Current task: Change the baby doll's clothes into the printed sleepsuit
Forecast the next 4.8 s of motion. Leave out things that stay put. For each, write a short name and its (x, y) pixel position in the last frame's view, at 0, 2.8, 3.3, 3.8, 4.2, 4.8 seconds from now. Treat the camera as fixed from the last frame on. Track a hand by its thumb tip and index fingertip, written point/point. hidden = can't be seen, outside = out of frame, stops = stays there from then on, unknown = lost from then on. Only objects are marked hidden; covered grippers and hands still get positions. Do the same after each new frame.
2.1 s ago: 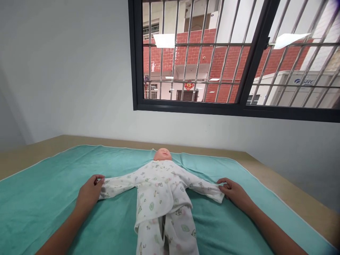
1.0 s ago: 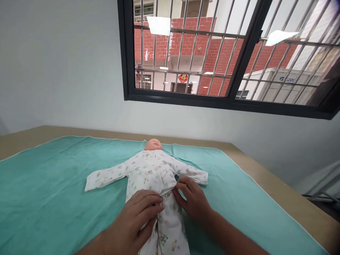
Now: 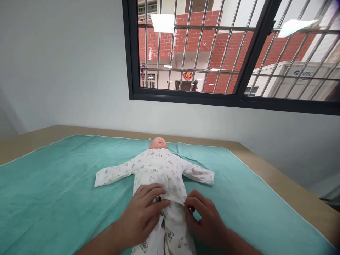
left hand: (156, 211)/(171, 205) (133, 205)/(134, 209) (129, 214)/(127, 221) unknown
right hand: (187, 207)/(184, 211) (183, 222)/(173, 200) (183, 222)/(172, 200) (199, 229)/(190, 220) (170, 148)/(171, 157) (162, 153)/(163, 156)

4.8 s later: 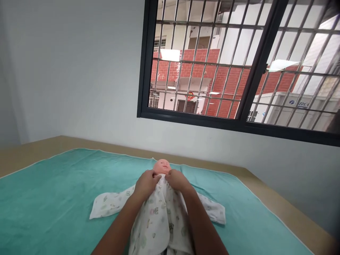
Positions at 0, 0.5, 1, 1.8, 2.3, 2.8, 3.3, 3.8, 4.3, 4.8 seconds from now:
left hand: (159, 176)/(158, 180) (159, 176)/(157, 179) (162, 174)/(160, 174) (163, 174)/(161, 170) (161, 177)/(166, 173) (160, 178)/(161, 178) (160, 177)/(160, 174) (158, 179)/(158, 173) (158, 181)/(159, 169) (159, 180)/(158, 167)
right hand: (167, 178)/(168, 182) (160, 171)/(164, 175) (162, 171)/(166, 175) (162, 170)/(166, 176) (163, 174)/(165, 176) (162, 175)/(163, 177) (162, 181)/(159, 172) (162, 179)/(161, 173) (161, 178)/(162, 175) (164, 180)/(165, 184)

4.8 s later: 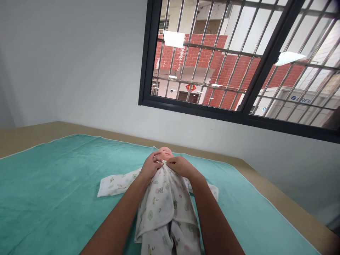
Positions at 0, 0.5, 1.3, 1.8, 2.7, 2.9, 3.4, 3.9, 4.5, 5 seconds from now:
left hand: (164, 165)/(162, 153) (162, 165)/(163, 157) (165, 164)/(165, 164) (164, 160)/(162, 165) (166, 174)/(165, 175) (167, 173)/(166, 175) (167, 173)/(167, 173) (166, 173)/(167, 171) (169, 174)/(167, 171) (164, 176)/(168, 170)
right hand: (168, 166)/(169, 169) (168, 164)/(165, 164) (168, 165)/(169, 165) (166, 170)/(171, 170) (168, 175)/(171, 176) (171, 176)/(171, 175) (171, 172)/(170, 173) (169, 174)/(169, 173) (169, 178)/(168, 174) (169, 172)/(170, 172)

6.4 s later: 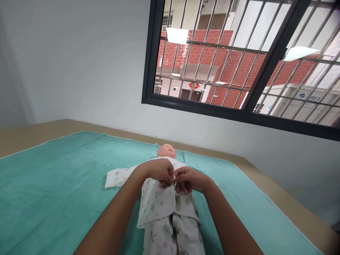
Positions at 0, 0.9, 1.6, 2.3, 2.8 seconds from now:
left hand: (171, 184)/(170, 184) (172, 183)/(174, 179) (169, 182)/(173, 177) (167, 185)/(167, 180) (168, 185)/(165, 183)
right hand: (175, 181)/(176, 183) (174, 183)/(173, 181) (170, 184)/(168, 186) (172, 185)/(173, 186) (172, 185)/(173, 183)

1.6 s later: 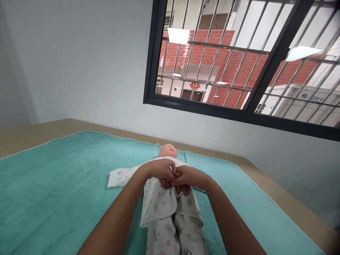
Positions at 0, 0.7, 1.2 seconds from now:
left hand: (171, 181)/(175, 177) (169, 185)/(170, 180) (171, 185)/(167, 182)

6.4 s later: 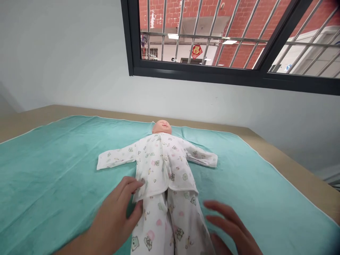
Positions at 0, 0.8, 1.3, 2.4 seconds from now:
left hand: (139, 201)/(144, 188) (136, 209)/(139, 213) (134, 202)/(150, 189) (150, 221)/(169, 198)
right hand: (214, 239)/(203, 222) (207, 220)/(191, 194) (210, 218)/(193, 199) (206, 216)/(194, 201)

